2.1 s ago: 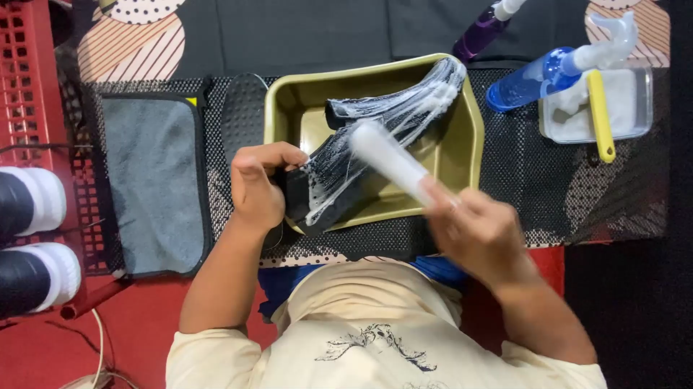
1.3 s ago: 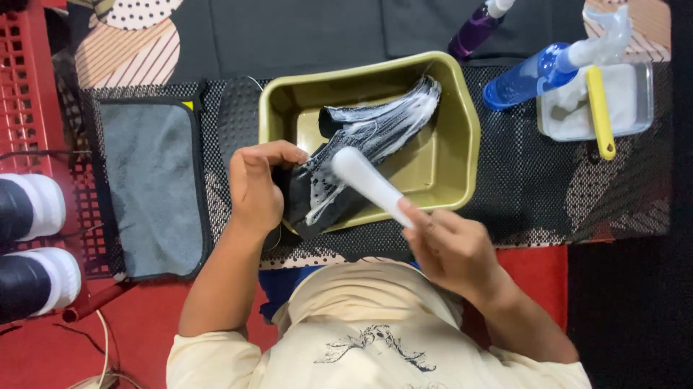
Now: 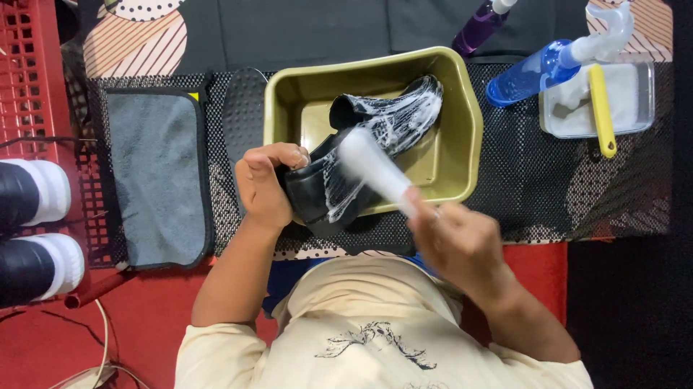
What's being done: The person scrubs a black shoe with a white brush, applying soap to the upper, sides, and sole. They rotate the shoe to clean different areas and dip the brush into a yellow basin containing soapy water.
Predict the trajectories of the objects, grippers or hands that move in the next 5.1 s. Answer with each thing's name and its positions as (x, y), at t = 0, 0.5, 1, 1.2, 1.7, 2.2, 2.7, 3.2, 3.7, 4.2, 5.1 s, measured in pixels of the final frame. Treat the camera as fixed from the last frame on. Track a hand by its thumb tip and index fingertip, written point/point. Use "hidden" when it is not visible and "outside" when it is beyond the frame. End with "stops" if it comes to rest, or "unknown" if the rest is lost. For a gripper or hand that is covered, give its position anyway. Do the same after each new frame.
black shoe: (355, 146) (353, 148) (353, 149) (352, 149) (352, 147) (352, 142) (356, 146) (363, 186) (400, 208) (427, 170) (399, 133)
white scrub brush: (379, 171) (390, 161) (397, 152) (415, 143) (385, 167) (378, 182) (369, 201) (469, 145) (471, 146) (525, 152) (539, 163)
left hand: (243, 154)/(300, 164) (239, 152)/(295, 162) (236, 149)/(292, 160) (242, 151)/(295, 160) (241, 149)/(294, 159) (237, 150)/(291, 159) (237, 153)/(292, 160) (259, 215)/(324, 207) (378, 241)/(389, 225) (472, 169)/(451, 159) (384, 153)/(372, 147)
right hand: (416, 222)/(406, 199) (426, 210)/(413, 186) (428, 205)/(419, 181) (443, 201)/(431, 170) (424, 218)/(411, 196) (418, 233)/(405, 210) (415, 242)/(399, 222) (483, 202)/(488, 167) (477, 197)/(488, 167) (507, 206)/(526, 181) (519, 213)/(549, 188)

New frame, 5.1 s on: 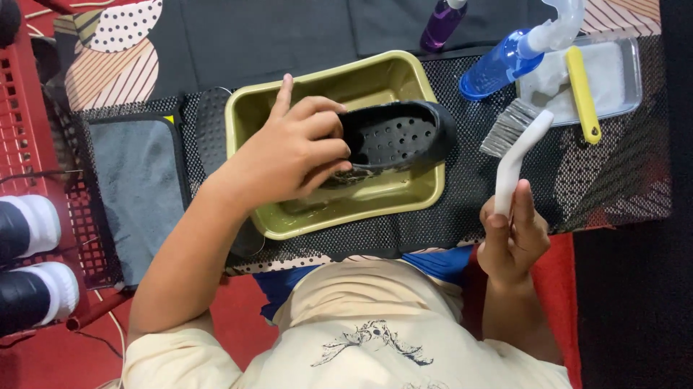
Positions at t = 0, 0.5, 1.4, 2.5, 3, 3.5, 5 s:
black shoe: (363, 143) (357, 128) (355, 119) (353, 120) stops
white scrub brush: (513, 160) (461, 111) (376, 178) (367, 179) (348, 204) (355, 193) (372, 140)
left hand: (349, 164)/(337, 158) (329, 118)/(321, 126) (328, 112)/(322, 118) (326, 112)/(323, 118) (327, 113)/(323, 119) (323, 109)/(319, 118) (321, 113)/(319, 118)
right hand: (498, 213)/(524, 186) (468, 176)/(480, 143) (407, 214)/(399, 193) (407, 217)/(395, 193) (388, 234)/(373, 215) (395, 227)/(382, 211) (414, 189)/(402, 161)

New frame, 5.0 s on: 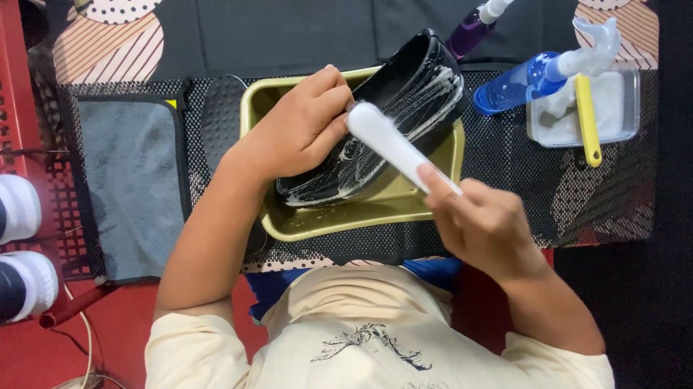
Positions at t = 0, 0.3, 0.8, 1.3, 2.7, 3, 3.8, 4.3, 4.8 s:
black shoe: (377, 122) (376, 125) (376, 126) (376, 128) (319, 195) (319, 193) (381, 152) (385, 149) (389, 149)
white scrub brush: (394, 147) (484, 68) (455, 115) (384, 189) (427, 140) (419, 155) (557, 146) (523, 169) (516, 168)
left hand: (350, 116)/(345, 120) (351, 116)/(346, 121) (351, 116)/(346, 122) (351, 116)/(346, 123) (326, 156)/(316, 166) (329, 158)/(323, 162) (363, 156)/(356, 163) (477, 175)/(456, 171) (422, 192)/(458, 142)
right hand: (432, 199)/(424, 171) (500, 136)/(514, 101) (486, 165)/(487, 143) (426, 233)/(416, 210) (461, 196)/(446, 158) (464, 208)/(454, 173) (536, 224)/(549, 182) (513, 226)/(534, 196) (513, 228)/(525, 198)

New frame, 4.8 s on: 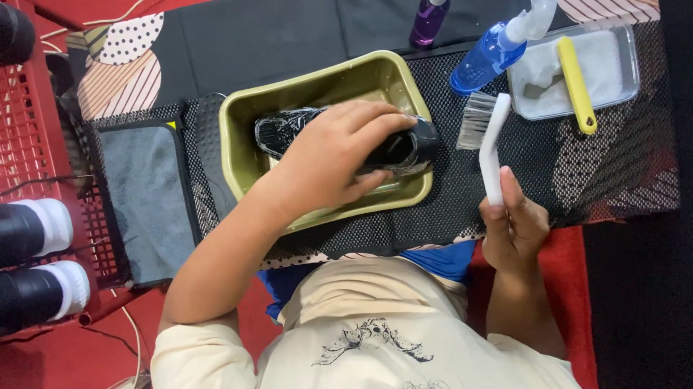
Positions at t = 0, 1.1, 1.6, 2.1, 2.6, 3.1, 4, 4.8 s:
black shoe: (344, 138) (345, 134) (336, 135) (335, 132) (339, 132) (331, 131) (339, 132) (337, 134)
white scrub brush: (489, 144) (439, 179) (448, 172) (476, 160) (438, 172) (451, 138) (450, 155) (447, 156)
left hand: (386, 177)/(408, 123) (394, 139)/(398, 140) (392, 133)/(382, 109) (393, 138)/(397, 126) (354, 135)/(400, 121) (378, 127)/(381, 124) (398, 133)/(392, 123) (397, 131)/(393, 123)
right hand: (494, 206)/(502, 173) (459, 225)/(460, 197) (463, 224)/(471, 198) (487, 215)/(497, 187) (471, 222)/(466, 191) (480, 196)/(479, 163) (469, 214)/(476, 182) (455, 217)/(468, 185)

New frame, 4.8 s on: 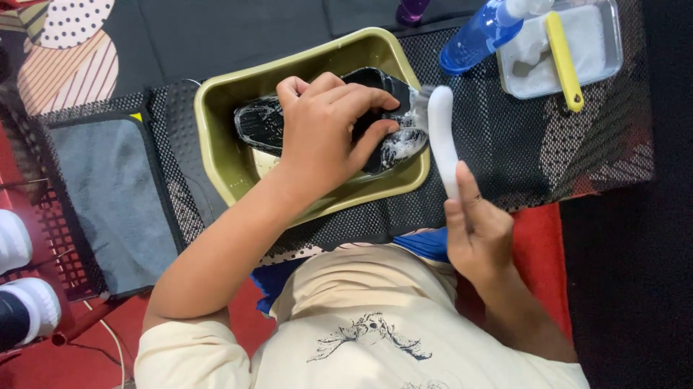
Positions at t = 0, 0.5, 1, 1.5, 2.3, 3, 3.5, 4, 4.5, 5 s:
white scrub brush: (443, 140) (436, 170) (430, 153) (428, 187) (436, 187) (427, 114) (424, 141) (427, 84) (436, 100) (465, 131)
left hand: (396, 117)/(391, 108) (390, 108)/(396, 111) (383, 108)/(390, 113) (387, 109)/(394, 111) (388, 114)/(390, 119) (388, 143)/(390, 136) (385, 143)/(378, 137) (387, 141)/(390, 134) (375, 142)/(377, 143) (375, 141)/(377, 142)
right hand: (453, 203)/(466, 169) (453, 219)/(462, 192) (456, 209)/(454, 181) (455, 226)/(453, 206) (466, 231)/(467, 205) (473, 167)/(460, 128) (471, 193)/(458, 155) (462, 138)/(456, 98) (464, 157)/(460, 118) (507, 187)/(497, 146)

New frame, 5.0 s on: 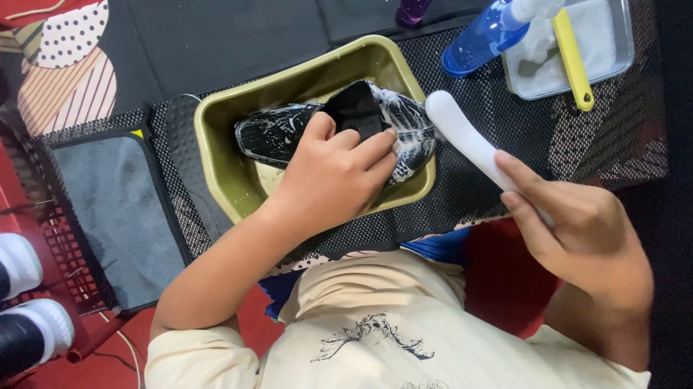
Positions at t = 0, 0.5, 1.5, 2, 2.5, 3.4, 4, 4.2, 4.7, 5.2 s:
black shoe: (336, 131) (334, 130) (332, 134) (333, 133) (332, 134) (324, 135) (326, 139) (329, 144) (336, 145) (337, 141)
white scrub brush: (470, 140) (402, 85) (396, 81) (461, 94) (401, 82) (441, 140) (426, 130) (437, 158) (435, 201) (433, 190)
left hand: (377, 156)/(379, 156) (376, 163)/(380, 163) (375, 162)/(377, 167) (381, 164)/(377, 167) (387, 165)/(384, 164) (387, 162)/(380, 162) (393, 162)/(374, 166) (383, 143)/(384, 138) (381, 129)/(390, 120) (382, 121)/(387, 122)
right hand: (514, 197)/(503, 156) (448, 127)/(426, 92) (447, 109)/(416, 83) (534, 122)/(496, 92) (455, 102)/(420, 85) (492, 199)/(477, 159) (460, 191)/(455, 156) (470, 217)/(470, 182) (458, 242)/(460, 214) (449, 235)/(451, 205)

